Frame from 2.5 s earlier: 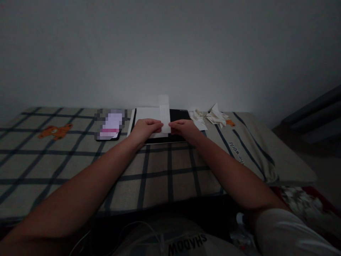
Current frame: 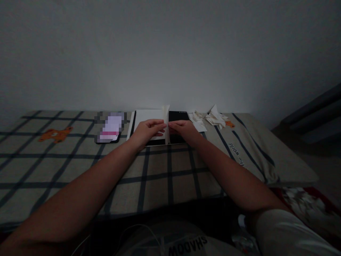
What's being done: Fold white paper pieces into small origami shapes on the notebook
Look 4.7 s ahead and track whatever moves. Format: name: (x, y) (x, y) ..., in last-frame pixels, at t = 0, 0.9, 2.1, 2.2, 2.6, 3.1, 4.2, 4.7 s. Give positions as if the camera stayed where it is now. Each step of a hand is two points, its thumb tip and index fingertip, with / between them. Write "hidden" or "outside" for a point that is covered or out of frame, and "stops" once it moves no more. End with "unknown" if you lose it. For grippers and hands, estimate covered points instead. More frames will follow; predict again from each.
white folding paper: (167, 124) (164, 124) (166, 112) (165, 112) (164, 116) (164, 129) (166, 129) (168, 130)
left hand: (166, 126)/(165, 124) (164, 125)/(160, 123) (160, 118)/(160, 122) (160, 119)/(159, 122) (162, 124)/(159, 117) (162, 122)/(161, 122) (162, 123)/(159, 126) (164, 125)/(161, 126)
right hand: (169, 125)/(165, 126) (169, 125)/(171, 126) (173, 118)/(171, 121) (173, 119)/(172, 120) (171, 122)/(171, 117) (170, 124)/(169, 123) (171, 123)/(171, 125) (173, 121)/(172, 124)

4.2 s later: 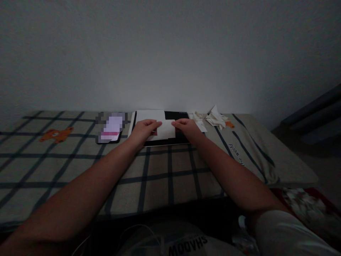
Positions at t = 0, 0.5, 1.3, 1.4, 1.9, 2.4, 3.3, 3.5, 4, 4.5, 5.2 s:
white folding paper: (166, 129) (168, 131) (165, 132) (165, 131) (163, 134) (162, 136) (166, 123) (166, 120) (163, 125) (162, 126) (164, 132)
left hand: (162, 123)/(160, 127) (164, 125)/(161, 126) (163, 124)/(163, 126) (163, 123)/(162, 125) (163, 124)/(162, 127) (164, 127)/(163, 127) (164, 123)/(165, 124) (162, 124)/(162, 122) (160, 122)/(161, 121) (159, 122)/(162, 119) (163, 127)/(165, 121)
right hand: (172, 123)/(172, 125) (174, 121)/(172, 124) (170, 126)/(169, 127) (170, 125)/(169, 126) (169, 128)/(168, 129) (169, 128)/(168, 131) (165, 130)/(165, 130) (165, 131)/(162, 129) (170, 129)/(166, 125) (169, 131)/(164, 126) (170, 130)/(166, 129)

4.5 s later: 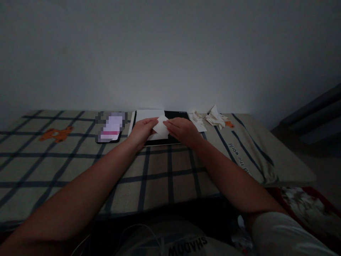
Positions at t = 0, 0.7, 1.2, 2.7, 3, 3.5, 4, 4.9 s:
white folding paper: (162, 126) (164, 131) (164, 132) (162, 132) (162, 131) (166, 132) (167, 134) (166, 136)
left hand: (159, 121)/(162, 119) (163, 127)/(165, 121) (164, 124)/(163, 122) (162, 124)/(162, 124) (161, 123)/(162, 123) (164, 129)/(166, 123) (165, 129)/(166, 126) (165, 129)/(165, 128)

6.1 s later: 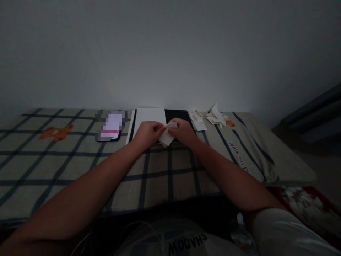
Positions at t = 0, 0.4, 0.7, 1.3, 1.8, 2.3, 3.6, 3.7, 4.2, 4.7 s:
white folding paper: (167, 135) (169, 136) (169, 133) (164, 121) (166, 119) stops
left hand: (166, 128)/(165, 132) (166, 130)/(165, 133) (164, 128)/(163, 130) (158, 119)/(155, 116) (160, 123)/(161, 118) stops
right hand: (170, 129)/(168, 127) (171, 130)/(166, 125) (171, 126)/(169, 119) (170, 123)/(174, 124) (172, 120)/(175, 122) (174, 119)/(175, 122) (170, 122)/(169, 123) (169, 124)/(168, 123) (169, 123)/(168, 122) (171, 120)/(169, 121)

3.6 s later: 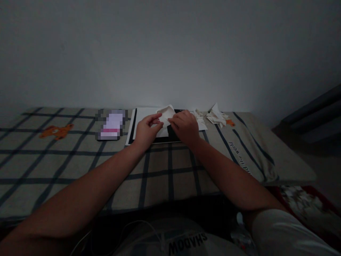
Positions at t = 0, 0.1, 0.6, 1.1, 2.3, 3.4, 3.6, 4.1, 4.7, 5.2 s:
right hand: (170, 122)/(170, 122) (170, 123)/(168, 122) (169, 122)/(168, 121) (171, 119)/(170, 120) (168, 128)/(162, 127) (168, 128)/(162, 125) (167, 128)/(162, 126) (167, 130)/(161, 128) (167, 129)/(158, 124) (168, 129)/(163, 130)

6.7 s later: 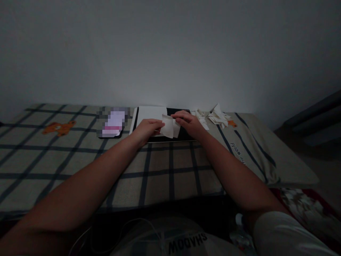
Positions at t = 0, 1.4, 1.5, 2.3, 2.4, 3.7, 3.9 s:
white folding paper: (170, 127) (175, 121) (175, 121) (174, 122) (174, 122) (173, 130) (174, 132)
left hand: (165, 124)/(165, 125) (169, 123)/(164, 125) (168, 122)/(163, 124) (170, 127)/(169, 122) (170, 127)/(169, 124) (170, 128)/(168, 129) (171, 130)/(168, 131)
right hand: (176, 121)/(171, 118) (180, 114)/(178, 120) (180, 114)/(178, 120) (179, 116)/(179, 122) (179, 115)/(180, 121) (173, 122)/(175, 125) (177, 117)/(177, 122)

